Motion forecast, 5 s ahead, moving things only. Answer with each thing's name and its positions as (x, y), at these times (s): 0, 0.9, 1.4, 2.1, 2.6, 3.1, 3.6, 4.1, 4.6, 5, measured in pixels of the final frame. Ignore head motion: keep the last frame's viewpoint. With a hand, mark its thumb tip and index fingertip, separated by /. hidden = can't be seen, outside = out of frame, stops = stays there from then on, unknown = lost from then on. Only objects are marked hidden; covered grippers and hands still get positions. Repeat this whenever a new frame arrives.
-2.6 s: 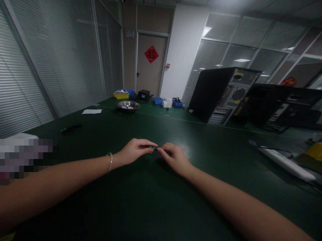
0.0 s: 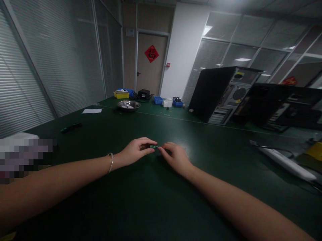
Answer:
small green circuit board: (152, 147) (153, 148) (153, 146) (153, 145) (152, 148) (153, 148) (151, 149) (152, 151) (149, 154) (150, 154)
left hand: (153, 150)/(159, 145) (153, 150)/(158, 146) (153, 149)/(156, 143) (153, 150)/(158, 142) (152, 152)/(159, 145) (153, 150)/(159, 147) (153, 148)/(154, 145) (154, 152)/(159, 152) (154, 163)/(158, 151) (152, 162)/(156, 152)
right hand: (160, 149)/(159, 153) (159, 150)/(159, 155) (159, 150)/(159, 155) (160, 148)/(159, 153) (160, 149)/(159, 154) (159, 149)/(157, 153) (161, 148)/(160, 153) (160, 148)/(159, 153) (164, 155)/(158, 151) (160, 157)/(157, 156)

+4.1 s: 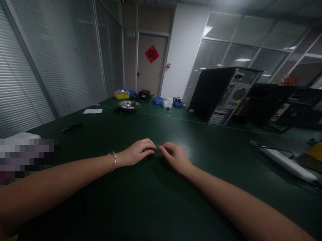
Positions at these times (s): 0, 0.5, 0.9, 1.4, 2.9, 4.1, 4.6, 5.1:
left hand: (155, 152)/(160, 152) (154, 162)/(159, 151) (153, 161)/(157, 152) (153, 160)/(157, 151) (155, 158)/(157, 148) (153, 150)/(156, 144) (153, 148)/(157, 142) (153, 147)/(157, 144)
right hand: (161, 148)/(159, 153) (164, 155)/(159, 151) (161, 156)/(157, 156) (161, 153)/(157, 150) (159, 154)/(157, 150) (159, 152)/(158, 143) (161, 148)/(159, 151) (161, 149)/(160, 153)

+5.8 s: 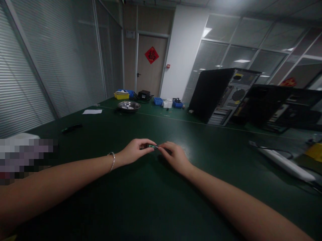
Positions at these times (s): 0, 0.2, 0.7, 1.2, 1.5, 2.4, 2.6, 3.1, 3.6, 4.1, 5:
left hand: (153, 150)/(158, 145) (153, 150)/(158, 146) (153, 151)/(158, 148) (152, 149)/(152, 142) (152, 150)/(150, 143) (153, 149)/(153, 142) (154, 151)/(151, 143) (153, 148)/(157, 139) (151, 149)/(157, 145) (152, 149)/(157, 145) (152, 149)/(158, 151)

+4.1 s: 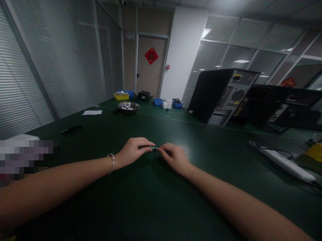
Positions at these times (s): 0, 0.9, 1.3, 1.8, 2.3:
small green circuit board: (152, 148) (152, 151) (153, 151) (152, 153) (151, 156)
left hand: (152, 149)/(157, 146) (152, 150)/(157, 151) (153, 151)/(159, 151) (153, 151)/(155, 149) (153, 164)/(155, 154)
right hand: (161, 150)/(158, 152) (161, 149)/(158, 150) (161, 149)/(158, 152) (160, 152)/(158, 152) (156, 159)/(157, 156)

